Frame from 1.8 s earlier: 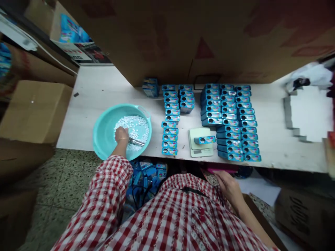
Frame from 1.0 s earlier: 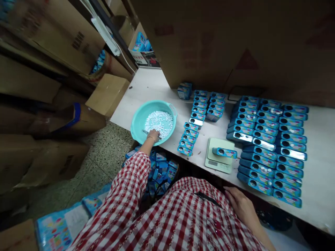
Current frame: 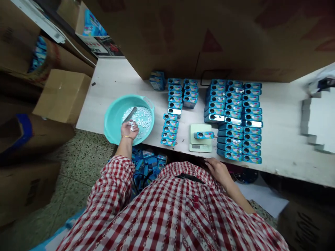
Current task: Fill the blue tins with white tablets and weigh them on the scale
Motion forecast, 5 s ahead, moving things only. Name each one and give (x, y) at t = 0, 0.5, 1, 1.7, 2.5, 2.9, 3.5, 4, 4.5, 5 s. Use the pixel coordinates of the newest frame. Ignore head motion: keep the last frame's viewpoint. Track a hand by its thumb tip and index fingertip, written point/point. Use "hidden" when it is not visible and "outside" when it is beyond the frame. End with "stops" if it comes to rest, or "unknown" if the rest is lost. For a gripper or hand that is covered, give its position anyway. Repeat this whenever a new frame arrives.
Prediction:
handful of white tablets: (133, 126) (180, 149) (191, 146) (182, 152) (178, 153) (185, 150) (178, 154) (173, 154) (178, 153) (182, 155)
blue tin: (205, 135) (205, 135) (205, 135) (205, 135) (205, 135) (205, 135) (204, 136) (188, 108) stops
blue tin: (216, 119) (216, 119) (216, 119) (216, 119) (216, 119) (216, 119) (216, 119) (216, 119) (213, 118) (201, 137)
left hand: (132, 120)/(134, 124) (180, 142)/(183, 143) (191, 140)/(195, 140) (182, 146)/(186, 144) (178, 147)/(180, 148) (184, 145)/(188, 145) (179, 148)/(182, 148) (174, 148)/(176, 147) (179, 147)/(181, 147) (183, 150)/(186, 148)
right hand: (207, 163)/(203, 161) (185, 157)/(180, 150) (199, 145)/(196, 144) (205, 134)/(203, 134) (209, 136)/(208, 135) (198, 145)/(196, 141) (208, 140)/(207, 130) (192, 111)/(191, 104) (215, 121)/(213, 121) (202, 143)/(196, 139)

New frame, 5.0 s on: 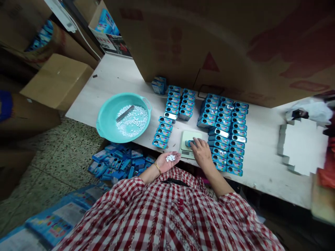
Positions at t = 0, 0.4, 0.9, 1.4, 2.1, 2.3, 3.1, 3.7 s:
handful of white tablets: (171, 158) (169, 164) (167, 165) (168, 163) (165, 174) (171, 179) (156, 190) (138, 198)
left hand: (173, 153)/(176, 152) (172, 158)/(176, 157) (169, 160)/(171, 159) (170, 159)/(174, 158) (169, 170)/(172, 171) (174, 172)/(177, 173) (157, 183)/(159, 182) (141, 187)/(138, 197)
right hand: (191, 149)/(187, 145) (174, 166)/(170, 161) (205, 163)/(202, 160) (183, 161)/(181, 154) (168, 179)/(165, 176) (178, 176)/(176, 174) (193, 149)/(189, 146) (183, 195)/(181, 195)

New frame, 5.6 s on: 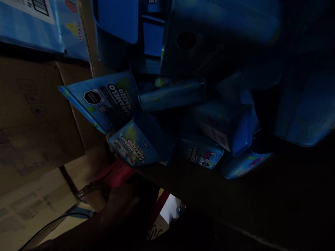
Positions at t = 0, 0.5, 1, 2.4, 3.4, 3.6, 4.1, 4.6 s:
left hand: (137, 194)/(138, 197) (139, 212)/(145, 211) (160, 194)/(157, 194) unknown

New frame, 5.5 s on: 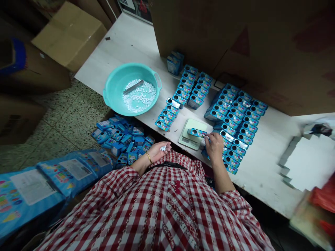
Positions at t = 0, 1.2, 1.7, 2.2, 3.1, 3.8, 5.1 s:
handful of white tablets: (163, 148) (178, 134) (181, 132) (174, 134) (167, 150) (180, 139) (175, 143)
left hand: (167, 144)/(170, 144) (180, 127)/(182, 128) (183, 127)/(186, 127) (175, 128)/(178, 128) (172, 146)/(172, 146) (182, 136)/(186, 135) (177, 138)/(181, 138)
right hand: (206, 137)/(205, 135) (187, 141)/(179, 134) (195, 142)/(190, 132) (199, 136)/(203, 130) (172, 155)/(171, 152) (195, 138)/(193, 135) (184, 142)/(180, 140)

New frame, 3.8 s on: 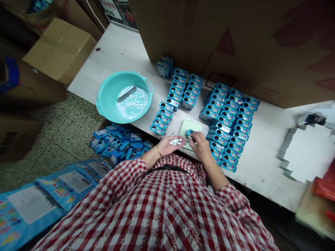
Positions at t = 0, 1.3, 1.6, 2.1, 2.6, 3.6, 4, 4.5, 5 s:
handful of white tablets: (176, 142) (170, 146) (170, 144) (169, 143) (158, 144) (162, 146) (168, 145) (160, 151) (164, 150)
blue tin: (192, 134) (192, 134) (192, 134) (192, 134) (193, 134) (187, 108) stops
blue tin: (210, 114) (210, 114) (210, 114) (210, 114) (210, 114) (205, 117) (189, 132) (192, 133) (192, 133)
left hand: (177, 138)/(181, 138) (172, 141)/(176, 140) (172, 139)/(177, 138) (171, 138)/(176, 138) (160, 139)/(163, 138) (164, 141)/(168, 141) (170, 141)/(175, 140) (164, 144)/(165, 145) (167, 143)/(170, 144)
right hand: (190, 139)/(188, 137) (179, 145)/(175, 143) (193, 133)/(191, 131) (188, 136)/(186, 132) (195, 140)/(197, 130) (209, 120)/(206, 117) (190, 138)/(187, 133) (165, 153)/(163, 152) (172, 148)/(170, 146)

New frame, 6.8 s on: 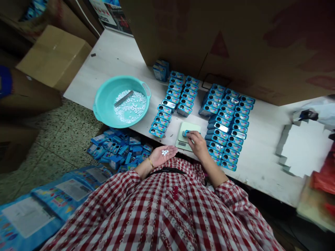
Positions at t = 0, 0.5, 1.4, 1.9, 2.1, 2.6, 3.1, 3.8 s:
handful of white tablets: (165, 153) (163, 151) (167, 145) (170, 139) (170, 140) (173, 141) (175, 140) (171, 140)
blue tin: (191, 134) (191, 134) (189, 135) (182, 139) (185, 140) (186, 140) (188, 140) (191, 138)
left hand: (168, 146)/(174, 147) (166, 146)/(169, 146) (168, 139)/(172, 139) (170, 133)/(174, 133) (171, 133)/(176, 133) (173, 134)/(178, 134) (175, 134)/(180, 134) (172, 135)/(175, 134)
right hand: (188, 138)/(185, 136) (207, 138)/(206, 133) (191, 139)/(191, 132) (184, 145)/(183, 136) (185, 146)/(182, 138) (187, 146)/(184, 138) (190, 146)/(188, 138) (193, 141)/(194, 135)

